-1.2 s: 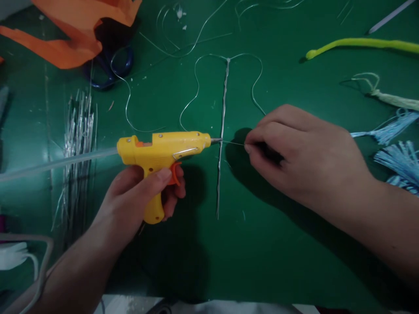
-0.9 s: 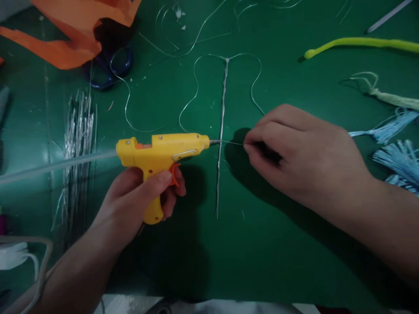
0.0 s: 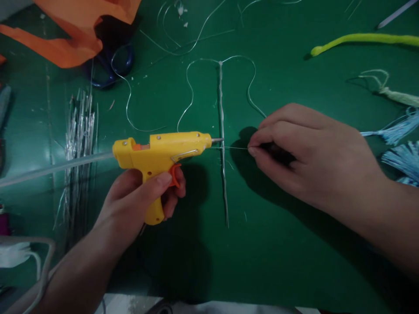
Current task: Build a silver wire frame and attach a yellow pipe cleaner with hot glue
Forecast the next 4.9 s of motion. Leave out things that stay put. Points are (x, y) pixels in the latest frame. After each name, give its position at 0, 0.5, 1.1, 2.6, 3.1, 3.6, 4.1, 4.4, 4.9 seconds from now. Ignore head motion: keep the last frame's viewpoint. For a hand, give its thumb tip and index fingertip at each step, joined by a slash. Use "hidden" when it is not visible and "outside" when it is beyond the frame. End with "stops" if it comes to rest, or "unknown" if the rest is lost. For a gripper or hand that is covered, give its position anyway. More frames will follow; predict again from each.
yellow hot glue gun: (158, 157) (158, 157) (180, 170) (189, 173) (144, 158) (143, 129) (154, 109) (171, 120) (171, 120)
silver wire frame with twisted stem: (222, 135) (220, 142) (222, 132) (221, 136) (222, 144) (235, 136) (238, 134) (236, 137) (235, 138)
left hand: (175, 175)/(181, 184) (174, 173)/(181, 179) (186, 179)/(208, 192) (191, 185)/(220, 177) (146, 163)/(181, 176) (139, 127)/(168, 154) (159, 113)/(157, 155) (203, 156)/(184, 173) (247, 200)/(246, 175)
right hand: (257, 148)/(252, 151) (254, 151)/(251, 153) (256, 151)/(251, 156) (259, 156)/(253, 157) (262, 153)/(253, 156) (272, 144)/(267, 147) (274, 144)/(269, 148) (269, 147)/(265, 149) (266, 147)/(259, 150)

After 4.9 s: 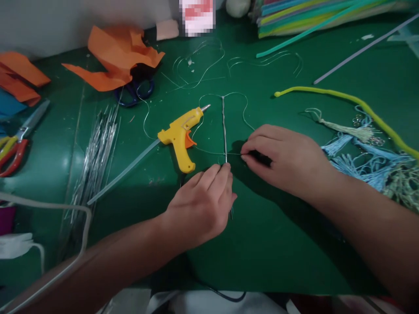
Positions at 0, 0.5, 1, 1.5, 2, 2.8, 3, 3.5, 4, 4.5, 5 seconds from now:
yellow hot glue gun: (181, 132) (181, 132) (181, 132) (181, 132) (181, 132) (173, 120) (170, 99) (159, 113) (175, 148) (178, 154) (180, 154)
left hand: (233, 194)/(233, 175) (233, 194)/(235, 176) (233, 193)/(234, 175) (232, 192)/(234, 175) (191, 168)/(166, 178) (178, 151)/(167, 153) (165, 145)/(149, 139) (176, 164)/(168, 150) (183, 164)/(185, 174) (186, 164)/(187, 180) (187, 162)/(185, 183)

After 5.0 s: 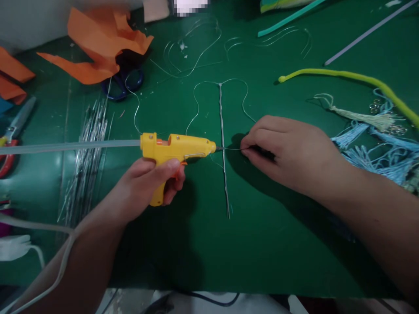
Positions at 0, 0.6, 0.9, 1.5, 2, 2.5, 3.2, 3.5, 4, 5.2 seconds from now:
yellow hot glue gun: (172, 152) (172, 152) (171, 152) (172, 151) (171, 151) (171, 151) (171, 150) (170, 150) (168, 151) (158, 147)
left hand: (180, 160)/(179, 182) (181, 162)/(177, 183) (180, 163)/(175, 182) (179, 164)/(172, 182) (179, 163)/(171, 182) (180, 163)/(170, 182) (181, 162)/(167, 182) (180, 163)/(166, 181) (177, 161)/(174, 182) (171, 159)/(175, 175)

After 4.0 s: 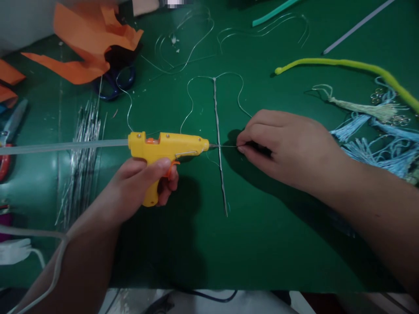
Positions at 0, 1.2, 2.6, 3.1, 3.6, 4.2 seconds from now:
yellow hot glue gun: (162, 150) (149, 147) (224, 35) hidden hidden hidden
silver wire frame with twisted stem: (219, 140) (218, 140) (218, 168) (216, 144) stops
bunch of light blue tassels: (373, 147) (373, 147) (373, 147) (373, 147) (373, 147) (312, 138)
bunch of pale green tassels: (375, 111) (375, 111) (375, 111) hidden hidden outside
left hand: (171, 160)/(170, 182) (164, 159)/(170, 175) (247, 60)/(230, 87) (275, 194)/(293, 182) (411, 301)/(393, 258) (408, 196)/(411, 151)
right hand: (244, 144)/(241, 151) (244, 145)/(238, 149) (204, 130)/(210, 133) unknown

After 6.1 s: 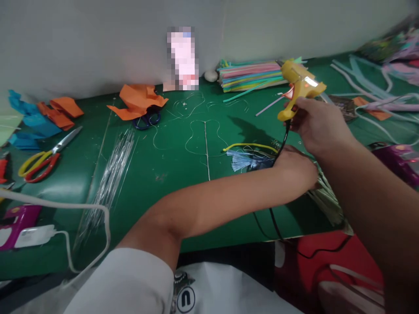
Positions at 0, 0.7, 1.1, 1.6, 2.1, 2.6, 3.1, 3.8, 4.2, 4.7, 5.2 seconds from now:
yellow hot glue gun: (301, 85) (275, 127) (265, 126) stops
right hand: (297, 103)/(294, 106) (276, 135)/(278, 140) (258, 132)/(260, 128) (217, 155)/(218, 159) stops

